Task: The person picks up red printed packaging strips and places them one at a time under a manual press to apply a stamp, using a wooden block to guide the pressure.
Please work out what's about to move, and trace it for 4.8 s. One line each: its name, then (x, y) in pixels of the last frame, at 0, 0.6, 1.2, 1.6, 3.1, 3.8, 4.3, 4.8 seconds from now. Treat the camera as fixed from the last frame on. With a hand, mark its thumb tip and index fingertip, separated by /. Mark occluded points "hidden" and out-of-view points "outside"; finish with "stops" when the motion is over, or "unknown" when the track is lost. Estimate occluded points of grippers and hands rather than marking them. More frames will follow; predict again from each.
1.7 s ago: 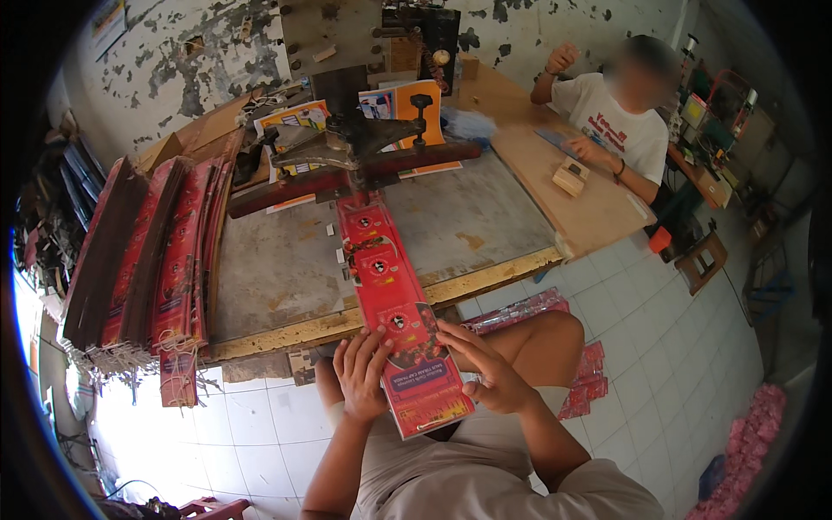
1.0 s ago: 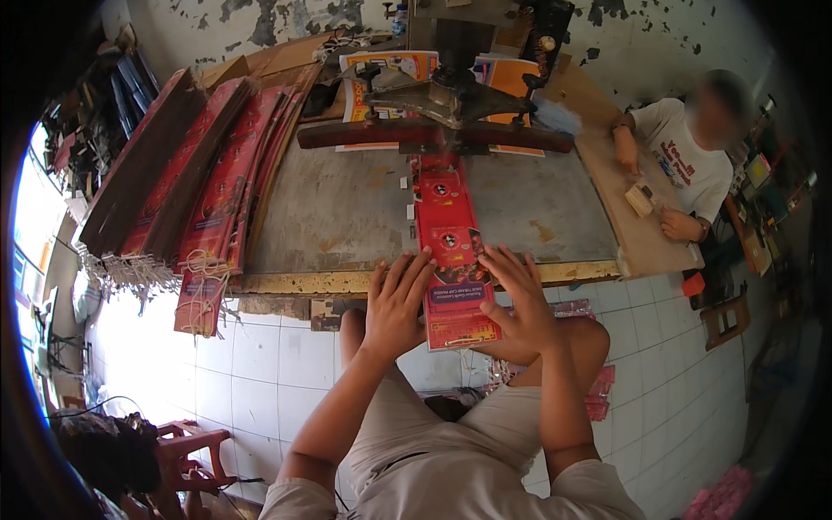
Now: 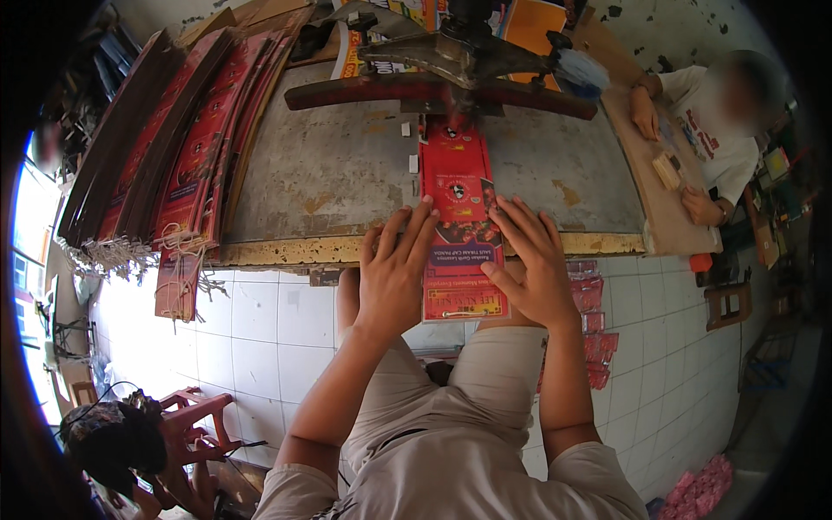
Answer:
wooden block: (668, 170) (668, 170) (667, 165) (641, 171) (460, 151) (675, 168) stops
left hand: (415, 264)/(430, 211) (413, 264)/(432, 211) (415, 267)/(434, 212) (417, 267)/(436, 214) (419, 266)/(433, 216) (425, 288)/(403, 251) (412, 289)/(406, 258) (389, 277)/(387, 246)
right hand: (482, 266)/(496, 210) (483, 267)/(498, 212) (653, 169)/(663, 151) (638, 190)/(641, 171) (469, 174)/(475, 152) (667, 180)/(675, 175) (667, 189)/(677, 175) (552, 260)/(563, 220)

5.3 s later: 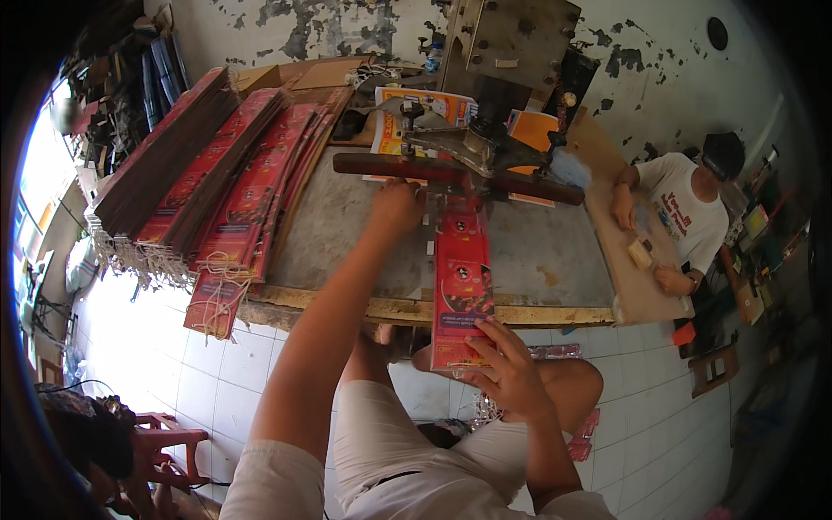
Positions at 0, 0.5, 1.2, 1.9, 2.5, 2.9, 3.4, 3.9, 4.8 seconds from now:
red printed packaging strip: (463, 266) (456, 246) (449, 226) (455, 235) (455, 237) (456, 236) (458, 235) (460, 236) (452, 219)
wooden block: (641, 253) (641, 253) (641, 253) (641, 253) (641, 253) (641, 253) (641, 253) (638, 248) (481, 266)
left hand: (416, 195)/(412, 185) (426, 188)/(427, 173) (410, 190)/(409, 177) (435, 311)/(435, 279) (431, 305)/(436, 277) (433, 304)/(436, 278) (435, 304)/(439, 279) (478, 341)/(477, 296) (482, 346)/(478, 303)
right hand: (461, 377)/(468, 342) (464, 362)/(467, 326) (464, 323)/(465, 289) (463, 308)/(465, 277) (461, 309)/(465, 276) (460, 308)/(465, 275) (462, 307)/(468, 276) (625, 256)/(639, 240) (483, 305)/(476, 277)

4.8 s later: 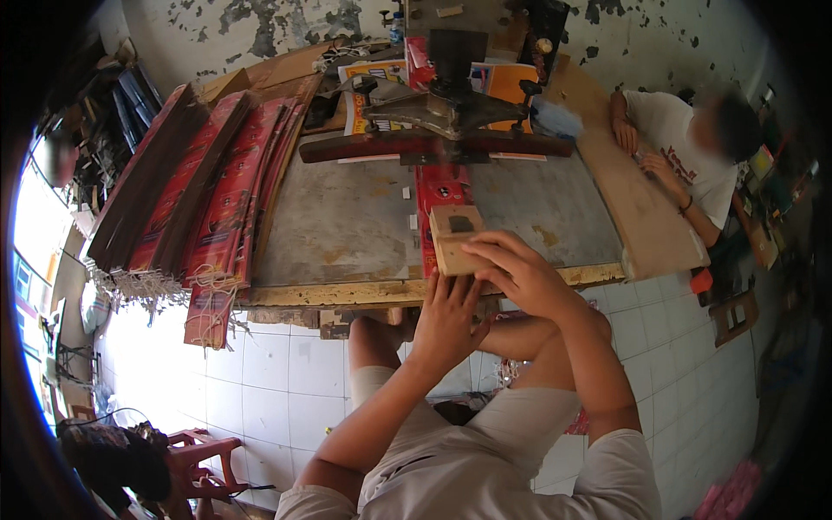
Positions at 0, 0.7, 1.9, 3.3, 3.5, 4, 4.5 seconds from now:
red printed packaging strip: (443, 188) (448, 189) (448, 211) (450, 192) (453, 190) (586, 255) (704, 398)
wooden block: (458, 238) (444, 207) (647, 196) stops
left hand: (488, 319)/(477, 273) (491, 320)/(483, 272) (401, 323)/(379, 303) (406, 317)/(392, 295) (405, 317)/(391, 296) (322, 303)/(306, 285) (216, 282)/(202, 253)
right hand: (480, 277)/(469, 247) (461, 232)/(460, 205) (645, 205)/(653, 197) (459, 279)/(453, 243) (472, 272)/(456, 246) (712, 337)/(709, 327) (753, 389)/(763, 386)

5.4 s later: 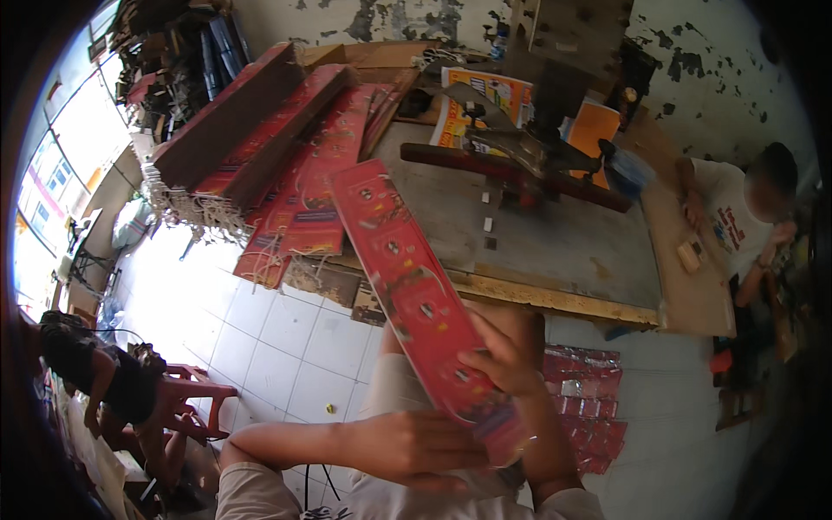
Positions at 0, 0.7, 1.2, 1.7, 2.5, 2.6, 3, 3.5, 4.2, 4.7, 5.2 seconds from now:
wooden block: (690, 255) (690, 255) (690, 255) (690, 255) (695, 251) (695, 252) (637, 266) (528, 223) (524, 220) (570, 276) (697, 265)
red printed packaging strip: (419, 299) (522, 320) (515, 321) stops
left hand: (460, 484)/(487, 462) (504, 311)/(509, 267) (492, 306)/(498, 266) (492, 307)/(499, 266) (492, 301)/(495, 264) (492, 300)/(495, 263) (492, 300)/(497, 263) (496, 299)/(498, 262) (492, 303)/(497, 265) (470, 323)/(471, 285) (471, 328)/(469, 297)
right hand: (457, 353)/(451, 309) (532, 358)/(554, 318) (522, 360)/(546, 320) (523, 361)/(546, 322) (686, 264)/(692, 247) (687, 265)/(693, 249) (639, 299)/(639, 280) (529, 251)/(525, 231) (526, 242)/(530, 223) (572, 322)/(578, 298) (692, 280)/(700, 266)

